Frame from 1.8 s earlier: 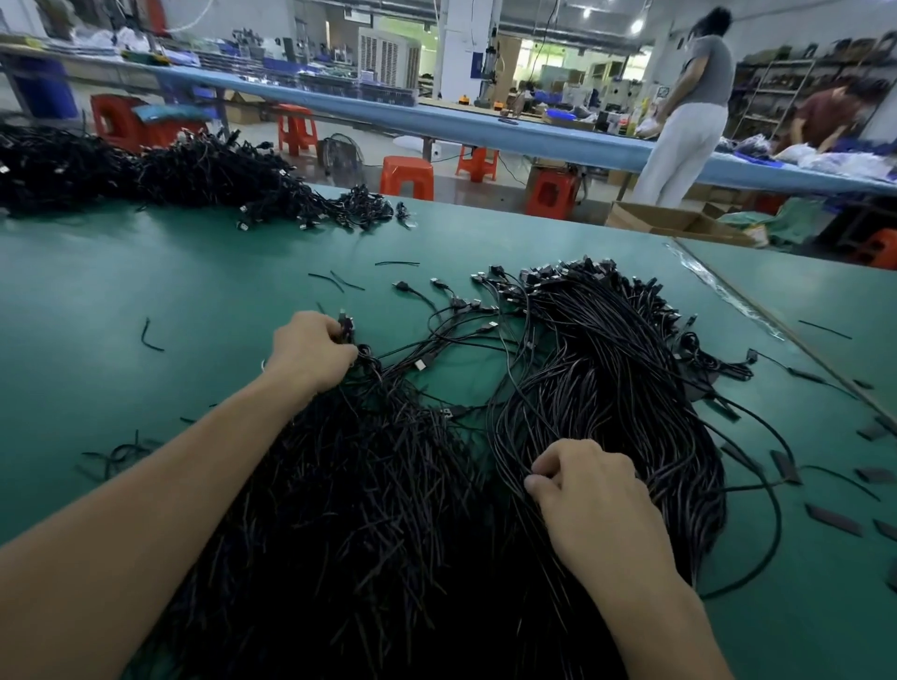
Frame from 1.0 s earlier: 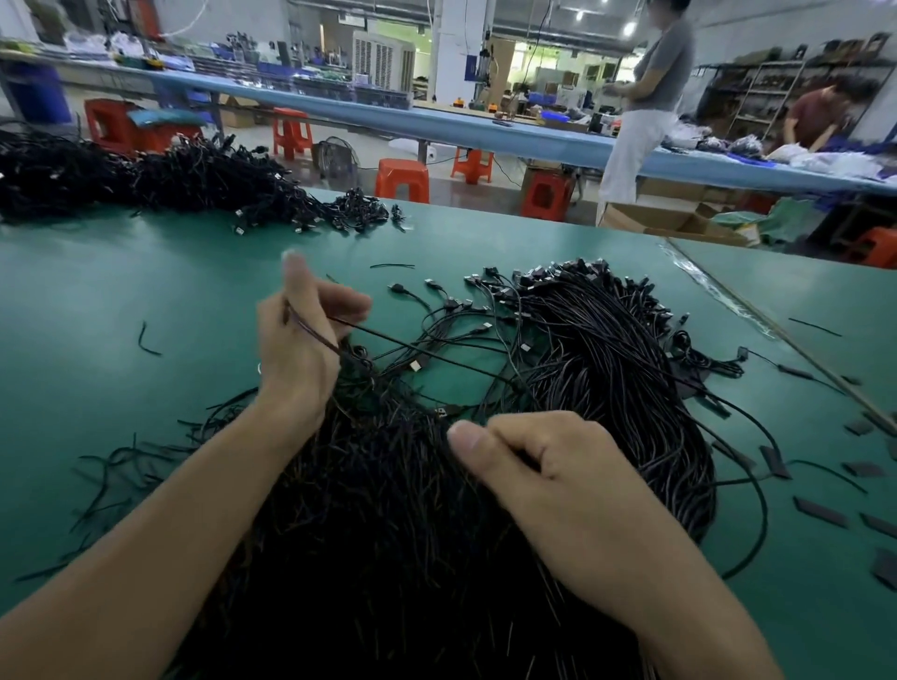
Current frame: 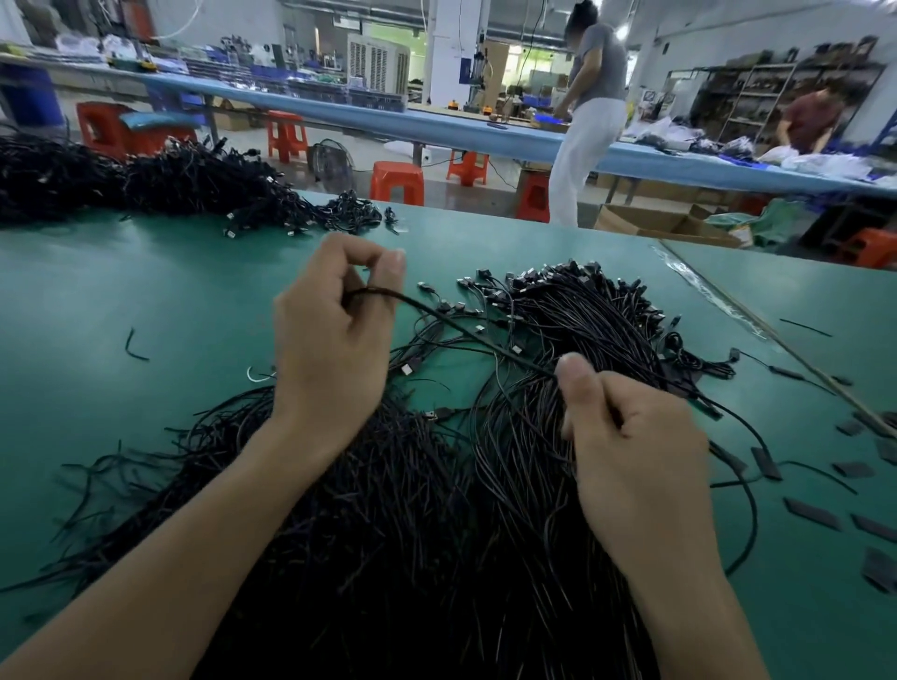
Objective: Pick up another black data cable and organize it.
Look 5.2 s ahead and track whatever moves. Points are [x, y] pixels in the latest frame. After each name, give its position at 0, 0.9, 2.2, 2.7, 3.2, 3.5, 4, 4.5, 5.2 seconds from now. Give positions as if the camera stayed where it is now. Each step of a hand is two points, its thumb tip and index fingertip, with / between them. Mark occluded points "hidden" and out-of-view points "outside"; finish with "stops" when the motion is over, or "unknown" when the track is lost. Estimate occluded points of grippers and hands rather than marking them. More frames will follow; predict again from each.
black USB data cable: [462, 329] [460, 397] [470, 411] [376, 365] [453, 426] [385, 342] [457, 438] [453, 443] [456, 425]
left hand: [400, 252]/[397, 274] [464, 401]/[420, 423] [480, 367]/[470, 461] [364, 285]/[441, 298] [476, 374]/[462, 487] [383, 274]/[391, 333] [478, 389]/[465, 475] [486, 381]/[410, 458] [465, 348]/[470, 459]
right hand: [566, 352]/[569, 441] [497, 391]/[489, 422] [470, 406]/[474, 434] [421, 437]/[404, 469] [466, 399]/[483, 413] [448, 409]/[428, 451] [457, 442]/[460, 460] [462, 426]/[480, 437] [480, 383]/[485, 413]

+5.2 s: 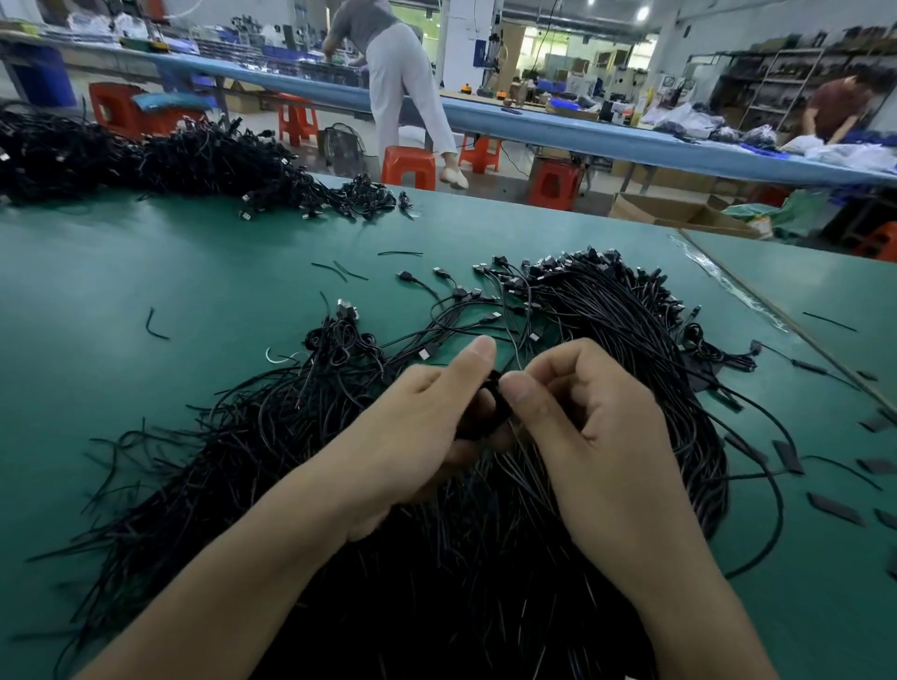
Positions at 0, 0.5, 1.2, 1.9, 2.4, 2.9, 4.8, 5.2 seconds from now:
black USB data cable: [485, 407] [434, 342] [415, 334] [476, 389] [465, 377] [453, 364] [464, 461] [438, 447]
black twist tie: hidden hidden hidden [431, 323] [399, 350] [398, 347] hidden [498, 377]
left hand: [494, 330]/[499, 442] [428, 292]/[420, 379] [400, 281]/[398, 376] [481, 327]/[532, 368] [478, 312]/[524, 346] [445, 317]/[414, 400] [484, 489]/[490, 461] [523, 422]/[535, 407]
right hand: [512, 364]/[515, 395] [404, 508]/[424, 511] [462, 465]/[471, 499] [479, 408]/[481, 375] [487, 392]/[475, 393] [437, 409]/[427, 420] [452, 447]/[441, 434] [504, 384]/[501, 376]

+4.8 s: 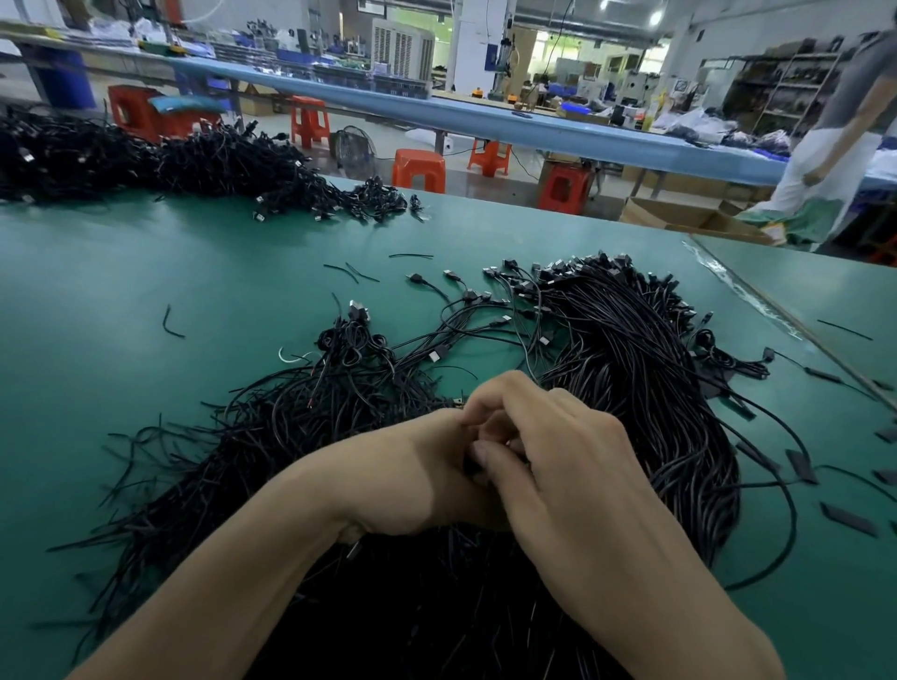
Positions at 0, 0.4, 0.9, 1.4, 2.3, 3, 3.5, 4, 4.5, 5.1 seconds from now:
black USB data cable: [476, 463] [452, 448] [518, 371] [531, 369] [602, 344] [532, 348] [556, 372] [516, 386] [484, 355] [338, 312]
black twist tie: hidden [512, 381] [531, 372] [552, 368] [608, 371] [542, 379] [537, 382] [531, 386] [486, 399] hidden
left hand: [495, 491]/[501, 463] [536, 425]/[549, 411] [533, 380]/[540, 355] [510, 366]/[560, 345] [575, 405]/[598, 418] [537, 400]/[545, 322] [512, 386]/[569, 398] [539, 332]/[543, 388] [479, 386]/[452, 421] [339, 332]/[329, 287]
right hand: [465, 448]/[455, 435] [518, 388]/[515, 380] [554, 371]/[544, 376] [544, 363]/[576, 368] [618, 339]/[674, 359] [540, 377]/[591, 402] [568, 365]/[616, 392] [514, 388]/[564, 422] [500, 419]/[535, 432] [509, 453]/[513, 422]

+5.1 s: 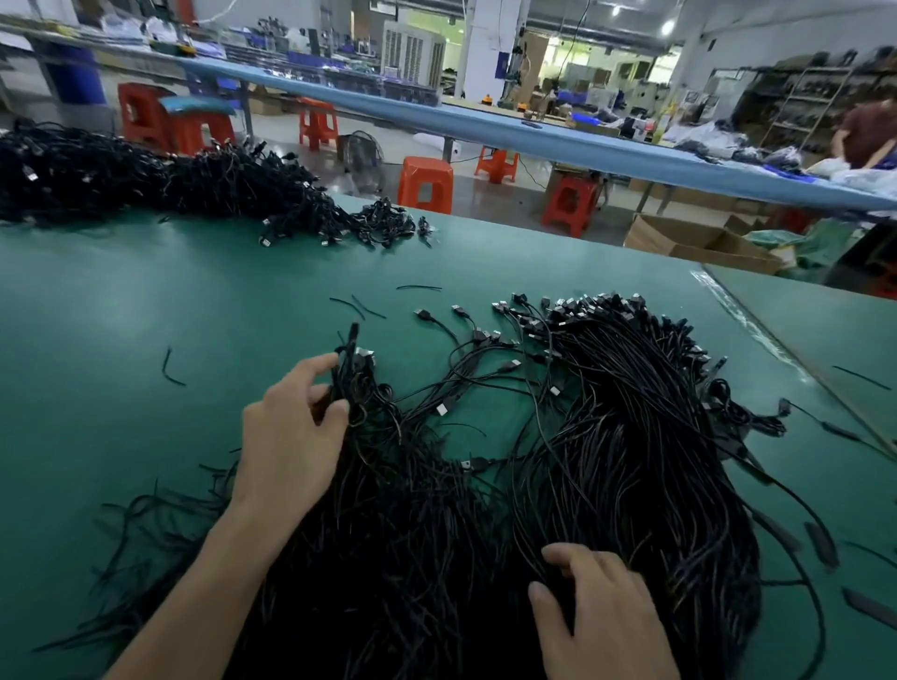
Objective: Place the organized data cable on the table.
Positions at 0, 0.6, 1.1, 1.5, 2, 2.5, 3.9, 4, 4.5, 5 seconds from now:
black USB data cable: hidden hidden [515, 531] [516, 529] [355, 592] [421, 476] [435, 487] [437, 483] [387, 515] [375, 499]
left hand: [347, 397]/[338, 348] [413, 424]/[424, 419] [430, 416]/[430, 436] [456, 485]/[473, 476] [488, 555]/[532, 504] [263, 339]/[219, 405] [420, 467]/[399, 514] [421, 466]/[400, 513] [410, 445]/[415, 548] [388, 422]/[430, 408]
right hand: [523, 544]/[528, 508] [516, 551]/[522, 535] [522, 542]/[528, 561] [539, 514]/[529, 546] [423, 612]/[428, 584] [645, 524]/[655, 579] [454, 478]/[448, 513] [454, 476]/[437, 484] [438, 467]/[425, 495] [389, 556]/[388, 601]

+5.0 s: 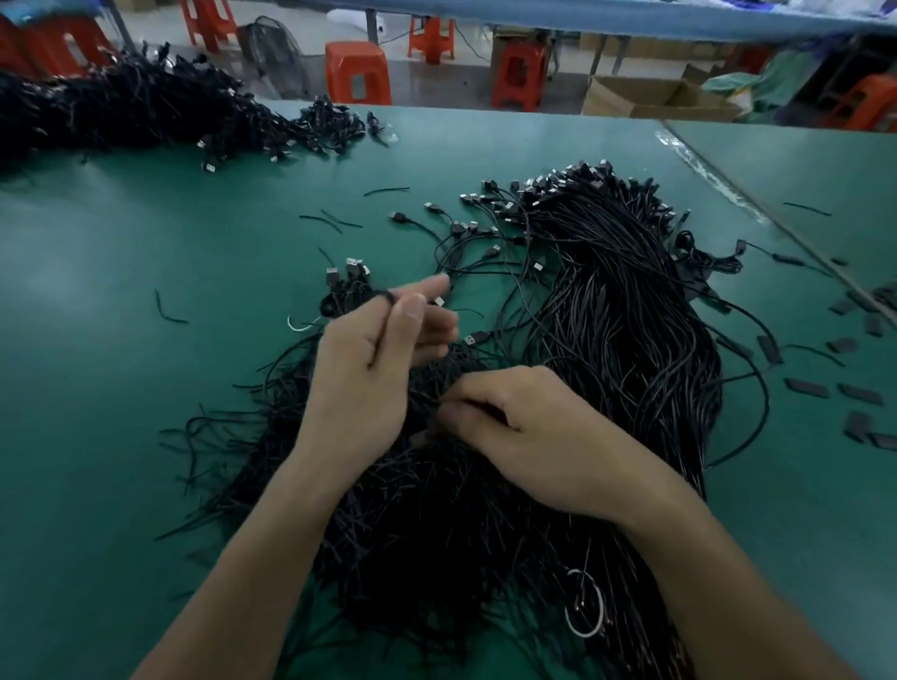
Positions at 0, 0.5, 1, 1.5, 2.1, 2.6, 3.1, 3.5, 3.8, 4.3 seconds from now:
black USB data cable: [413, 365] [447, 379] [462, 379] [371, 354] [463, 388] [464, 404] [443, 419] [411, 350] stops
left hand: [409, 300]/[444, 282] [466, 318]/[463, 412] [462, 332]/[482, 374] [368, 259]/[402, 315] [470, 316]/[478, 423] [473, 326]/[433, 418] [450, 309]/[506, 381] [402, 286]/[400, 390] [407, 291]/[376, 386] [400, 282]/[373, 369]
right hand: [436, 405]/[442, 436] [480, 332]/[472, 350] [468, 385]/[469, 401] [455, 388]/[435, 408] [467, 360]/[475, 360] [474, 366]/[484, 368] [446, 356]/[449, 356] [440, 455]/[475, 417] [455, 434]/[468, 442] [459, 438]/[469, 443]

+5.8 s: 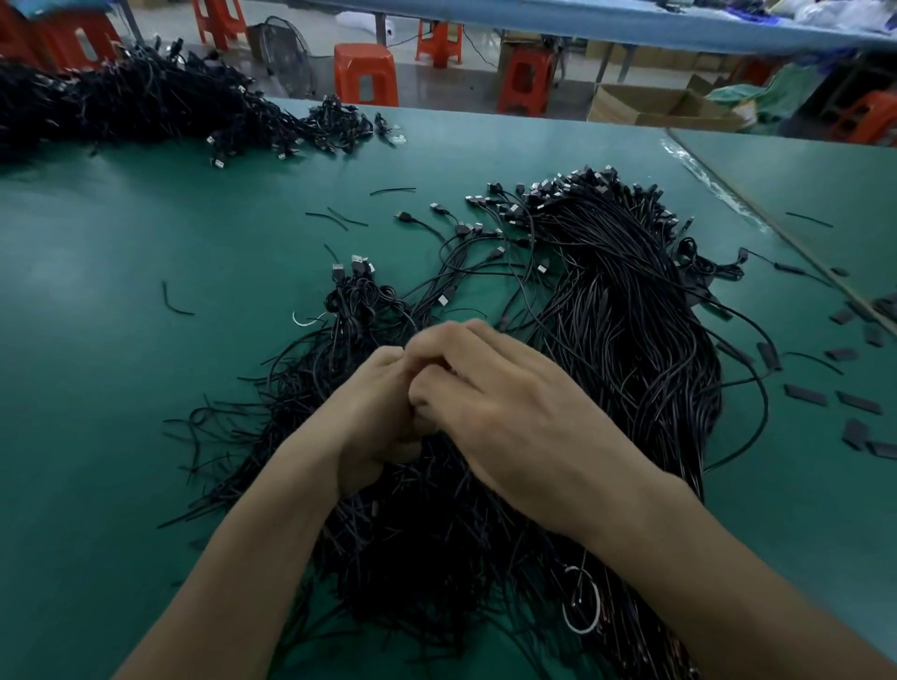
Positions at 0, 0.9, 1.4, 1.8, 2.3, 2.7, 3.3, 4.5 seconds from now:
black USB data cable: [416, 414] [446, 422] [438, 440] [461, 341] [449, 341] [494, 359] [471, 309] [481, 330]
black twist tie: hidden hidden hidden [466, 348] [462, 338] [468, 340] [477, 341] [488, 351]
left hand: [442, 369]/[447, 405] [480, 454]/[496, 428] [482, 412]/[487, 407] [487, 368]/[483, 350] [423, 346]/[465, 287] [491, 335]/[491, 316] [475, 323]/[488, 305] [493, 360]/[501, 338]
right hand: [449, 404]/[434, 405] [450, 405]/[426, 386] [462, 376]/[461, 369] [466, 339]/[478, 328] [456, 340]/[482, 334] [494, 326]/[527, 326] [468, 359]/[499, 355] [482, 355]/[515, 355]

